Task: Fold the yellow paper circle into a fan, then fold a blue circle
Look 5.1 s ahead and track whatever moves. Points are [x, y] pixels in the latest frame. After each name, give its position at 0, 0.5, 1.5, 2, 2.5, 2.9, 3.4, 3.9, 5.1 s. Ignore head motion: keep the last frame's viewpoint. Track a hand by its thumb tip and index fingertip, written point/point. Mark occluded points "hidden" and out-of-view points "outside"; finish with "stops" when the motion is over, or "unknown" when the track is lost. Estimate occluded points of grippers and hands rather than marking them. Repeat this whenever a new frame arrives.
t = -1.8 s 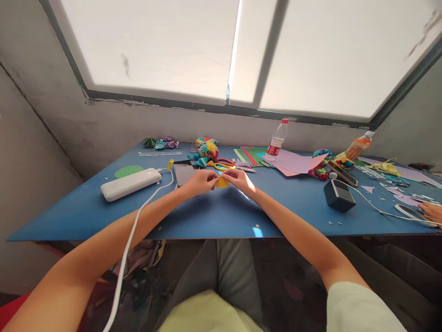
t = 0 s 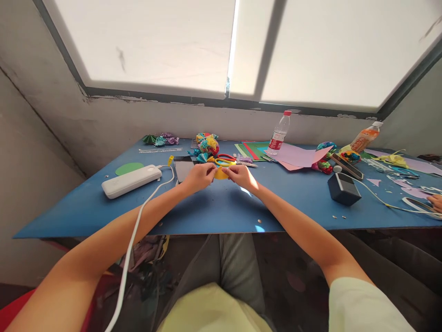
yellow paper circle: [220, 173] [220, 174] [223, 169] [222, 165] [223, 164] [224, 165] [222, 170] [220, 175] [221, 162]
left hand: [217, 169]/[217, 175] [219, 171]/[216, 176] [220, 171]/[220, 170] [222, 172]/[225, 173] [223, 172]/[226, 173] [224, 173]/[227, 175] [222, 172]/[224, 179] [215, 176]/[217, 182] [218, 177]/[223, 171]
right hand: [223, 168]/[232, 179] [223, 173]/[223, 178] [221, 177]/[218, 174] [222, 173]/[218, 173] [222, 174]/[217, 173] [223, 174]/[217, 172] [220, 175]/[218, 166] [221, 171]/[221, 173] [225, 167]/[225, 164]

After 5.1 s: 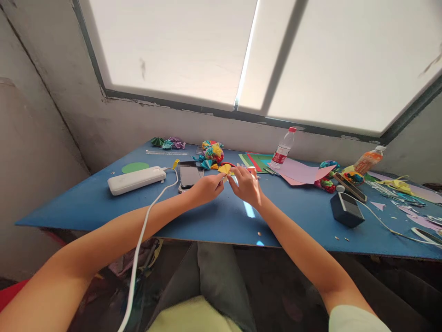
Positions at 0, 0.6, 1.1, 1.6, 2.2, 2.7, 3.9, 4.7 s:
yellow paper circle: [225, 170] [224, 177] [224, 190] [221, 184] [224, 183] [225, 184] [225, 171] [222, 170]
left hand: [221, 184]/[226, 179] [221, 182]/[221, 186] [222, 186]/[222, 191] [224, 181]/[227, 185] [231, 183]/[226, 181] [231, 182]/[228, 181] [225, 174]/[224, 181] [229, 180]/[225, 189]
right hand: [229, 176]/[229, 172] [225, 180]/[227, 184] [226, 185]/[231, 192] [222, 183]/[224, 186] [225, 178]/[225, 183] [224, 179]/[225, 182] [226, 177]/[227, 184] [226, 178]/[223, 181]

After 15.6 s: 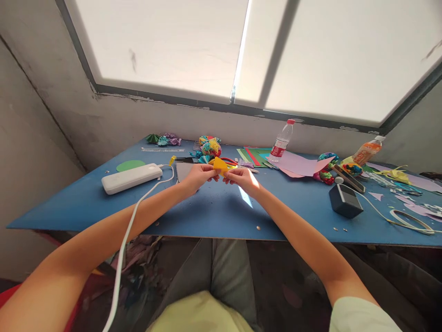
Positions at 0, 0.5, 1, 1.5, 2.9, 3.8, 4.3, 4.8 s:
yellow paper circle: [220, 165] [221, 165] [217, 164] [222, 181] [223, 176] [222, 178] [223, 178] [220, 163]
left hand: [224, 170]/[222, 173] [223, 170]/[223, 172] [221, 168]/[219, 177] [218, 182]/[219, 185] [219, 176]/[216, 183] [222, 179]/[222, 186] [228, 184]/[230, 180] [219, 168]/[221, 165]
right hand: [225, 173]/[223, 179] [225, 174]/[224, 177] [221, 174]/[219, 182] [224, 175]/[224, 175] [224, 174]/[227, 181] [224, 178]/[229, 187] [226, 177]/[225, 182] [222, 172]/[222, 183]

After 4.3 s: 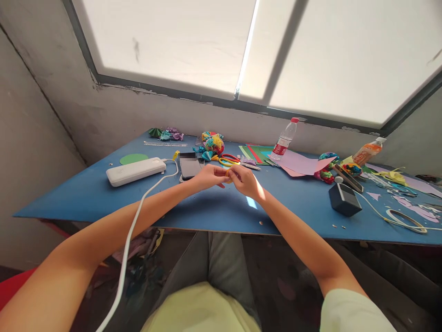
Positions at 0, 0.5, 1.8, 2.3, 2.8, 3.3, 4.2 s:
yellow paper circle: [228, 173] [225, 159] [226, 161] [229, 167] [229, 172] [230, 170] [227, 175]
left hand: [233, 180]/[235, 175] [225, 163]/[226, 160] [227, 167]/[226, 170] [224, 168]/[219, 174] [228, 170]/[222, 177] [230, 168]/[223, 177] [222, 172]/[220, 178]
right hand: [231, 173]/[230, 178] [227, 167]/[226, 178] [224, 172]/[222, 174] [224, 177]/[221, 171] [229, 173]/[225, 166] [231, 168]/[230, 181] [228, 168]/[226, 171]

